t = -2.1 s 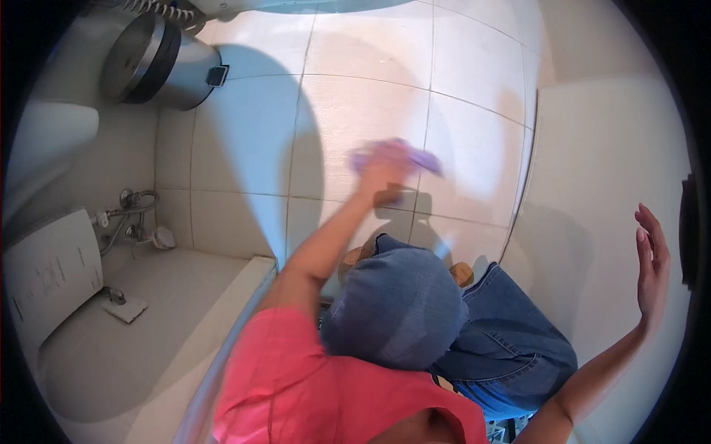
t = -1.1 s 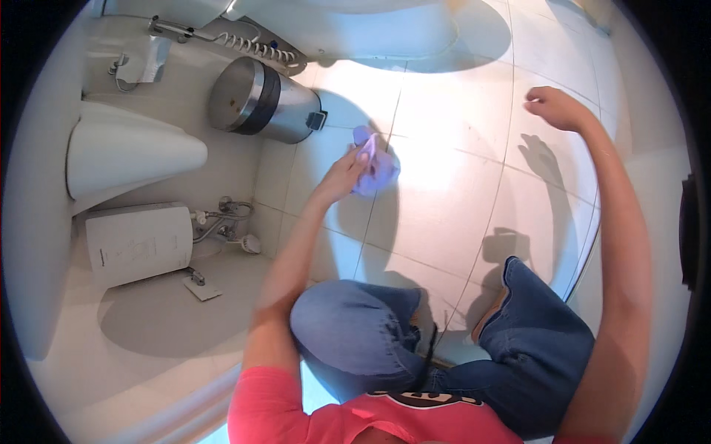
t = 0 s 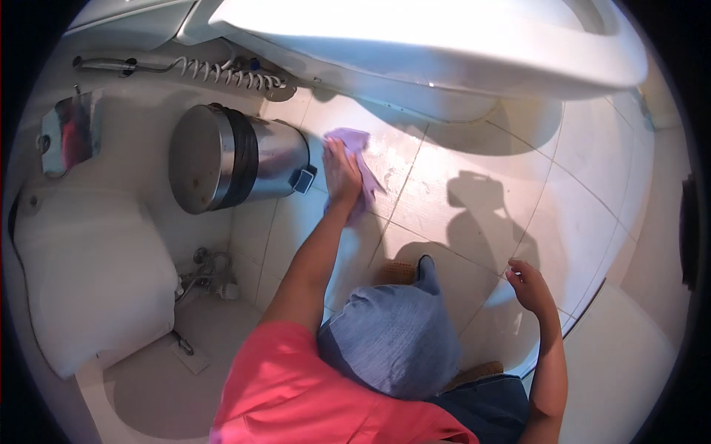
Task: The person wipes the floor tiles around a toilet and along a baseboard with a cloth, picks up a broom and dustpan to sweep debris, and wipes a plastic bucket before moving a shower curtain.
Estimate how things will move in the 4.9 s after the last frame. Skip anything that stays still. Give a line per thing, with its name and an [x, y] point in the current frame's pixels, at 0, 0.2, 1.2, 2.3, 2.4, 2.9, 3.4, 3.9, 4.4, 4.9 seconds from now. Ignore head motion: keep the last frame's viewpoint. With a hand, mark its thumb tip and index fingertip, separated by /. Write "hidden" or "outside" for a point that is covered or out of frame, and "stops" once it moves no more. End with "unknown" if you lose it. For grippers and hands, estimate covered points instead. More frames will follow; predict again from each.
purple cleaning cloth: [358, 169] [310, 118] [363, 139] [440, 170] [495, 228] [481, 162] [512, 176] [460, 240] [455, 338] [532, 327]
left hand: [353, 155]/[336, 139] [286, 98]/[262, 100] [332, 118]/[319, 109] [445, 185]/[448, 164] [494, 228]/[498, 214] [488, 160]/[486, 132] [507, 177]/[519, 164] [458, 233]/[478, 231] [460, 329]/[473, 337] [521, 330]/[538, 322]
right hand: [510, 273]/[511, 262] [513, 270]/[514, 260] [530, 263]/[535, 250] [534, 285]/[539, 276] [523, 277]/[526, 267] [533, 282]/[534, 274] [545, 326]/[547, 318] [547, 349]/[546, 340] [533, 341]/[535, 335] [540, 338]/[536, 317]

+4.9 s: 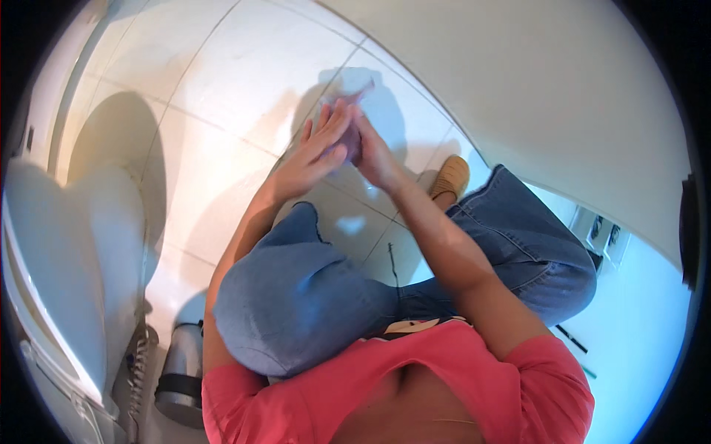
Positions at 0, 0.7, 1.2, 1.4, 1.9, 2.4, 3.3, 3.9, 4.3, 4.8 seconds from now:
purple cleaning cloth: [349, 120] [433, 131] [313, 60] [402, 114] [332, 73] [375, 68] [256, 83] outside [260, 155] [270, 152]
left hand: [340, 145]/[344, 110] [195, 151]/[175, 139] [210, 150]/[181, 136] [206, 153]/[177, 141] [206, 154]/[178, 142] [206, 153]/[178, 142] [215, 150]/[185, 139] [224, 144]/[195, 131] [210, 149]/[182, 137] [216, 143]/[185, 130]
right hand: [368, 107]/[346, 106] [387, 140]/[401, 135] [294, 86]/[311, 63] [384, 121]/[405, 109] [329, 97]/[347, 79] [358, 87]/[380, 71] [267, 94]/[260, 80] [300, 17]/outside [280, 155]/[269, 140] [298, 147]/[287, 137]

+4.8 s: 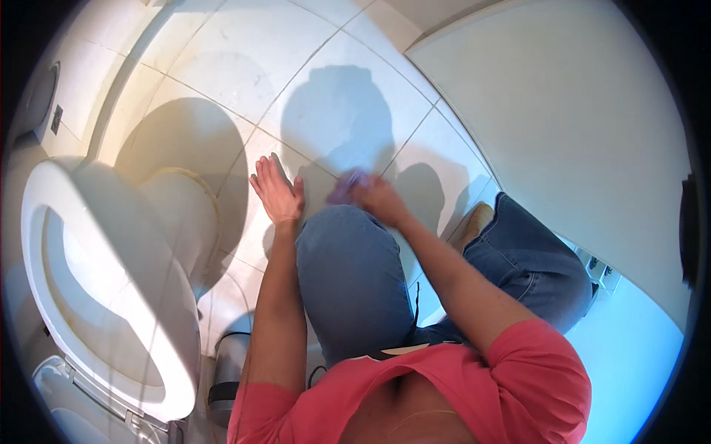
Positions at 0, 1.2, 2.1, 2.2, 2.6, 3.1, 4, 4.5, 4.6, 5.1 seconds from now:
purple cleaning cloth: [349, 186] [321, 42] [362, 39] [390, 24] [264, 102] [217, 64] [186, 144] [219, 45] [206, 107] [209, 127]
left hand: [308, 174]/[276, 155] [261, 196]/[247, 187] [257, 232]/[243, 228] [252, 239]/[239, 236] [249, 168]/[237, 165] [254, 186]/[241, 185] [278, 202]/[264, 199] [268, 276]/[257, 274] [262, 258]/[250, 256] [266, 305]/[254, 307]
right hand: [374, 186]/[365, 176] [296, 51]/[317, 30] [351, 60]/[351, 40] [362, 31]/[373, 15] [270, 107]/[256, 91] [209, 86]/[208, 81] [196, 159]/[182, 156] [220, 67]/[207, 57] [214, 125]/[202, 117] [219, 152]/[206, 146]

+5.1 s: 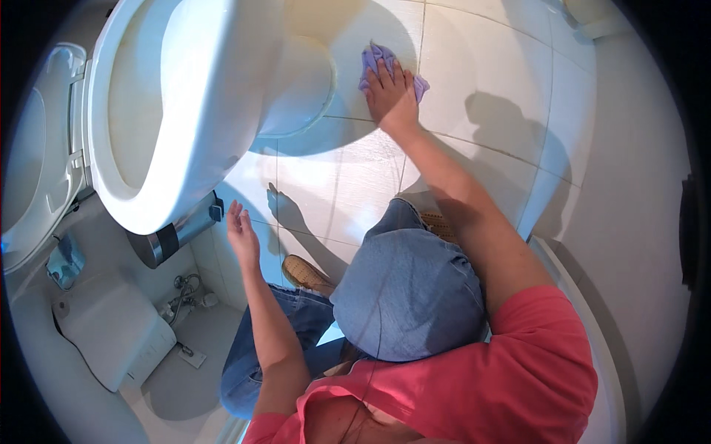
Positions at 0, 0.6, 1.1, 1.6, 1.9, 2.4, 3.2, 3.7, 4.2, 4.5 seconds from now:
purple cleaning cloth: [384, 69] [419, 106] [359, 173] [361, 171] [441, 54] [531, 176] [576, 86] [401, 1] [495, 6] outside
left hand: [245, 211]/[238, 200] [276, 198]/[268, 184] [264, 200]/[256, 186] [289, 189]/[281, 174] [279, 164]/[273, 147] [317, 129]/[315, 111] [356, 92]/[356, 78] [375, 77]/[372, 64] [370, 119]/[370, 107] [351, 110]/[349, 97]
right hand: [364, 93]/[364, 76] [424, 113]/[427, 82] [379, 194]/[361, 181] [376, 193]/[366, 179] [447, 84]/[444, 66] [492, 182]/[508, 167] [562, 94]/[577, 85] [411, 20]/[405, 5] [456, 11]/[468, 5] [491, 16]/[491, 1]

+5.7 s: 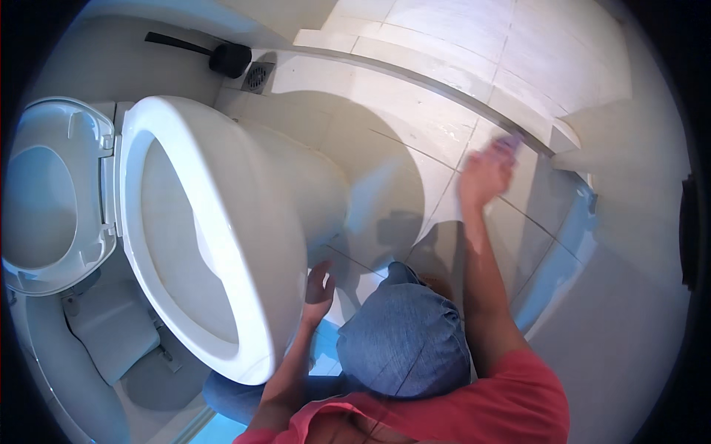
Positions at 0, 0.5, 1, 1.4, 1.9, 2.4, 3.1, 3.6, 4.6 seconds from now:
purple cleaning cloth: [502, 149] [339, 99] [262, 92] [292, 135] [527, 155] [313, 63] [303, 105] [469, 126] [352, 65]
left hand: [327, 278]/[324, 263] [170, 358]/[180, 329] [175, 369]/[187, 353] [165, 357]/[183, 337] [169, 351]/[184, 333] [169, 358]/[186, 346] [165, 349]/[184, 335] [169, 346]/[188, 325] [166, 351]/[185, 330]
right hand: [479, 154]/[500, 144] [349, 124]/[342, 107] [268, 102]/[266, 96] [314, 147]/[299, 142] [501, 166]/[515, 149] [307, 88]/[308, 69] [318, 115]/[308, 103] [449, 149]/[458, 128] [340, 89]/[340, 73]

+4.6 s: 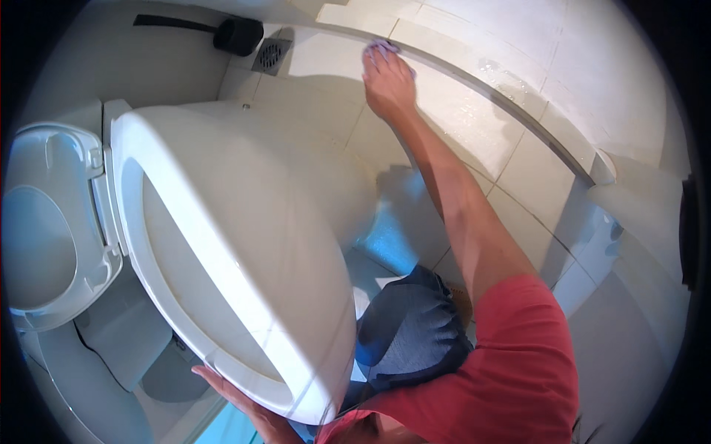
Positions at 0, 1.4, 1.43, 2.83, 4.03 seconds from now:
purple cleaning cloth: [383, 50] hidden hidden [245, 400] [220, 427]
left hand: [195, 373]/[209, 345] [204, 357]/[215, 322] [206, 354]/[216, 319] [334, 387]/[332, 392] [260, 430]/[267, 423]
right hand: [369, 77]/[370, 58] [374, 170]/[366, 156] [386, 177]/[379, 162] [242, 402]/[244, 396] [208, 423]/[220, 424]

